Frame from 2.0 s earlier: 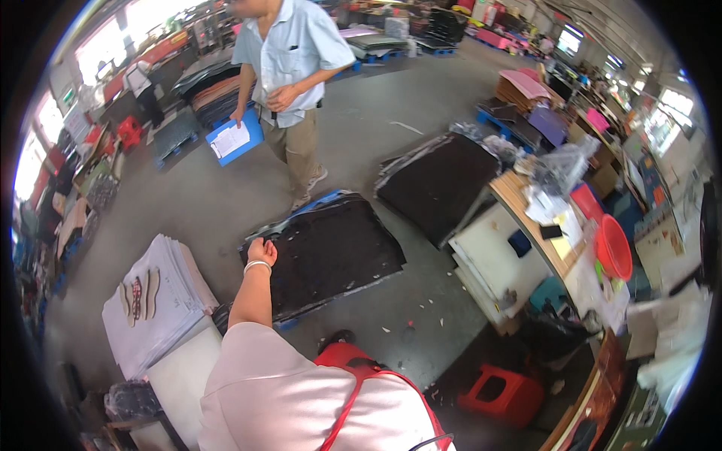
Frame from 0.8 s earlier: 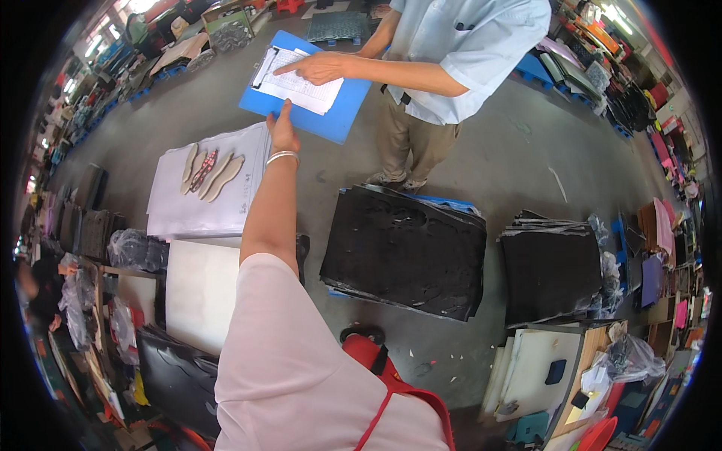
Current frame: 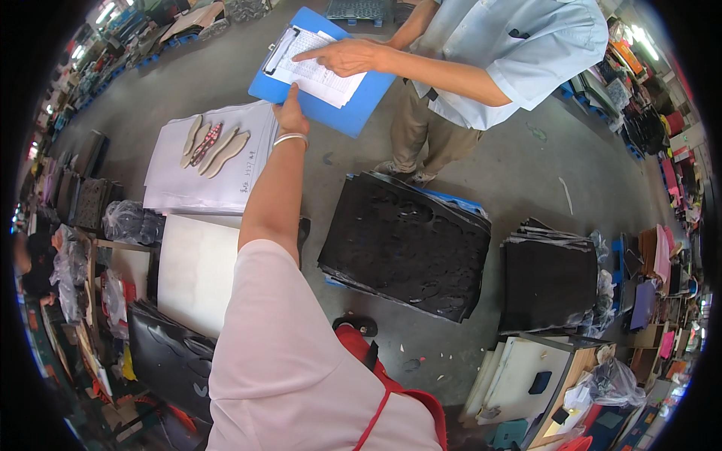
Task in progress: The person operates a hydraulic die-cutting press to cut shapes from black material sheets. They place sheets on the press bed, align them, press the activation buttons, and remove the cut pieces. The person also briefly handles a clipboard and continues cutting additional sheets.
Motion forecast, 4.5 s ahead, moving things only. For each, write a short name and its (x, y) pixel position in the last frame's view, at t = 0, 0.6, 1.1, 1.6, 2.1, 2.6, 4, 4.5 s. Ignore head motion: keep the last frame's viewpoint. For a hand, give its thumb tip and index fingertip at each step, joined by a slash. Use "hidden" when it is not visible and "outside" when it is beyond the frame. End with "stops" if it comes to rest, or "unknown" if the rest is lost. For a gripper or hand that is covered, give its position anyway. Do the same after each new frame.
blue clipboard with papers: (323, 72) (323, 72) (333, 159) (429, 249) (493, 362) (492, 403) (490, 408) (486, 398)
left hand: (297, 84)/(285, 87) (296, 92)/(291, 89) (295, 143)/(295, 130) (389, 194)/(390, 175) (483, 300)/(493, 270) (481, 332)/(491, 307) (548, 317)/(539, 300) (538, 312)/(528, 299)
right hand: outside outside (478, 445)/(496, 448) (473, 432)/(496, 434) unknown

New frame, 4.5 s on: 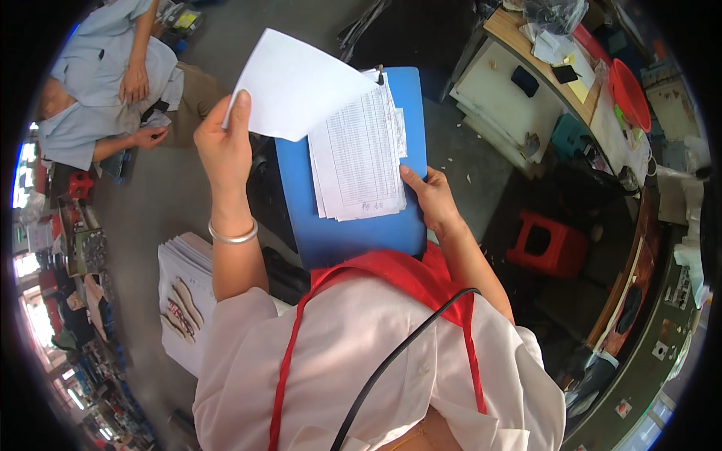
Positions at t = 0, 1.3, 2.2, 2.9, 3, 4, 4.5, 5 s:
blue clipboard with papers: (352, 167) (386, 155) (288, 102) (152, 231) (152, 231) hidden hidden hidden
gray metal cutting die: hidden hidden hidden hidden hidden (581, 412) (583, 410) (570, 427)
left hand: (247, 95)/(251, 100) (198, 154)/(220, 123) (254, 140)/(272, 132) (244, 207)/(250, 200) (242, 216)/(248, 208) (561, 302)/(558, 302) (587, 334)/(583, 328) (583, 337)/(581, 332)
right hand: (401, 167)/(394, 170) (434, 161)/(423, 164) (437, 171)/(425, 176) (465, 164)/(441, 167) (464, 164)/(442, 167) (514, 398)/(514, 396) (564, 389)/(570, 405) (546, 416)/(547, 428)

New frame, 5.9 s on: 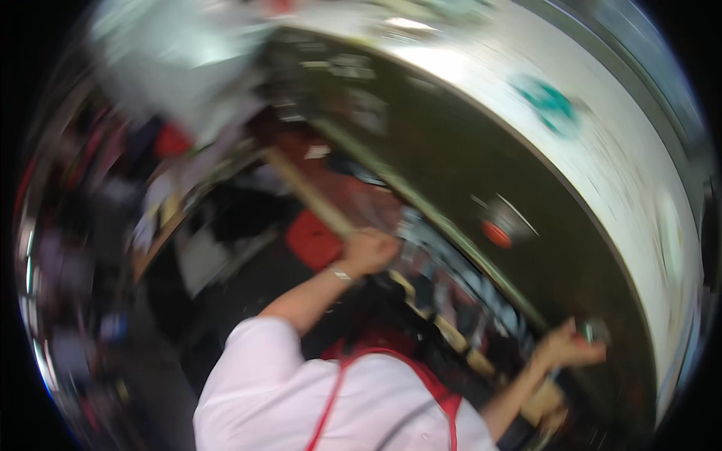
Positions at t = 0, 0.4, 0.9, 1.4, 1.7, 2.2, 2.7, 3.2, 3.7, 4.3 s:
gray metal cutting die: hidden hidden (502, 346) (520, 357) (512, 371) (522, 364) (532, 357) (542, 350) (521, 395) outside
sliding wooden press table: (417, 254) (390, 225) (390, 280) (415, 328) (416, 325) (438, 307) (441, 288) (411, 262) (376, 298) (373, 327)
left hand: (391, 247)/(383, 250) (399, 234)/(390, 237) (344, 294)/(335, 293) (307, 296)/(304, 294) (311, 295)/(307, 293) (362, 239)/(347, 243) (382, 225)/(372, 229) (371, 265)/(362, 269) (327, 312)/(318, 312) (289, 303)/(291, 295)
right hand: (574, 324)/(605, 345) (545, 357)/(567, 366) (500, 373)/(520, 368) (491, 389)/(516, 381) (479, 386)/(520, 395) (584, 308)/(617, 341) (540, 370)/(537, 374) (535, 383)/(550, 390) (498, 402)/(524, 405) outside

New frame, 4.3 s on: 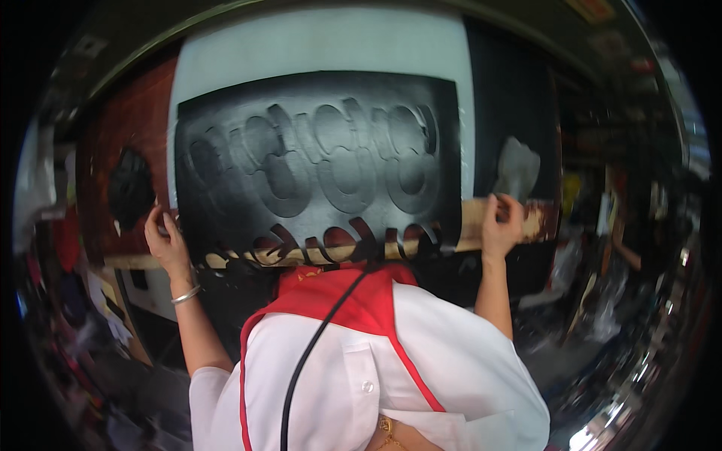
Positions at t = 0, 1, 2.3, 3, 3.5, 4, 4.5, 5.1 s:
black sheet with cutouts: (319, 167) (339, 165) (350, 136) (302, 170) (306, 166) (303, 156) (315, 159) (304, 163)
bunch of black cut pieces: hidden (329, 17) hidden (279, 152) (245, 170) (216, 186) (126, 159) (114, 185)
left hand: (165, 211)/(162, 204) outside unknown
right hand: (489, 198)/(501, 194) (392, 226)/(411, 184) (359, 196)/(370, 155) (314, 204)/(306, 169) (284, 218)/(286, 186) (274, 205)/(277, 204) (256, 237)/(243, 196) (351, 197)/(357, 174)

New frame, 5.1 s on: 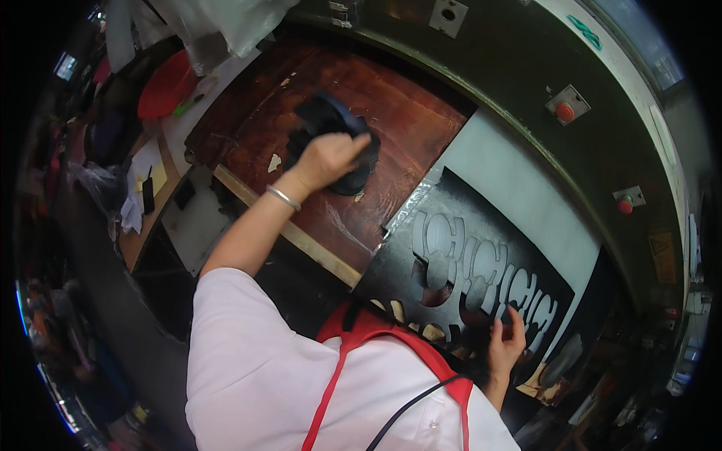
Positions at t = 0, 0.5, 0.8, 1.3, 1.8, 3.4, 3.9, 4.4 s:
black sheet with cutouts: (465, 271) (481, 264) (442, 242) (247, 283) (169, 334) (249, 372) stops
bunch of black cut pieces: (336, 135) (334, 161) (334, 161) (334, 161) (334, 161) (334, 161) hidden hidden
left hand: (357, 159)/(367, 138) (402, 274)/(394, 241) (385, 344)/(376, 319) (238, 427)/(227, 424) (245, 430)/(246, 428) (307, 409)/(310, 406) (224, 345)/(227, 343) (203, 325)/(207, 324)
right hand: (496, 322)/(508, 310) (554, 344)/(553, 347) (493, 273)/(497, 264) (224, 334)/(225, 315) (92, 414)/(83, 407) (246, 301)/(249, 304) (215, 249)/(221, 248) (139, 246)/(141, 242)

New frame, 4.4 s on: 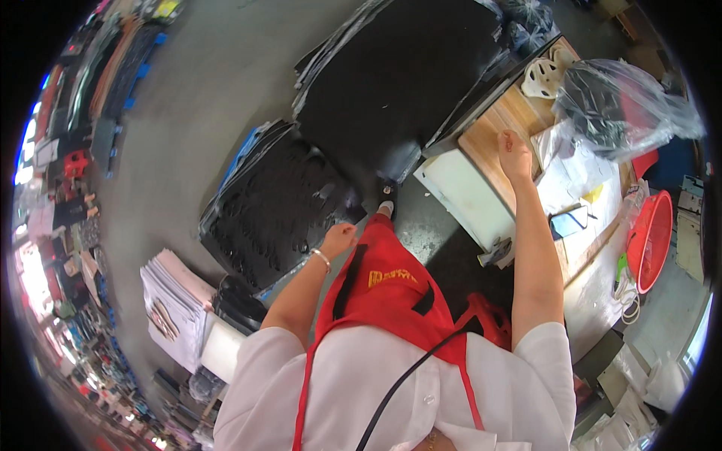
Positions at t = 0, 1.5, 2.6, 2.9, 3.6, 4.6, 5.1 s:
uncut glossy black sheet: (395, 79) (398, 72) outside (396, 7) (426, 223) (302, 349) (317, 388)
left hand: (354, 228)/(356, 231) (379, 109)/(378, 124) outside (355, 32)/(344, 53) (422, 235)/(422, 272) (346, 435)/(341, 443) (326, 442)/(341, 444)
right hand: (500, 136)/(502, 134) (501, 135)/(505, 139) (488, 130)/(493, 132) (485, 125)/(490, 127) (426, 184)/(425, 180) (352, 243)/(349, 233) (249, 328)/(249, 320)

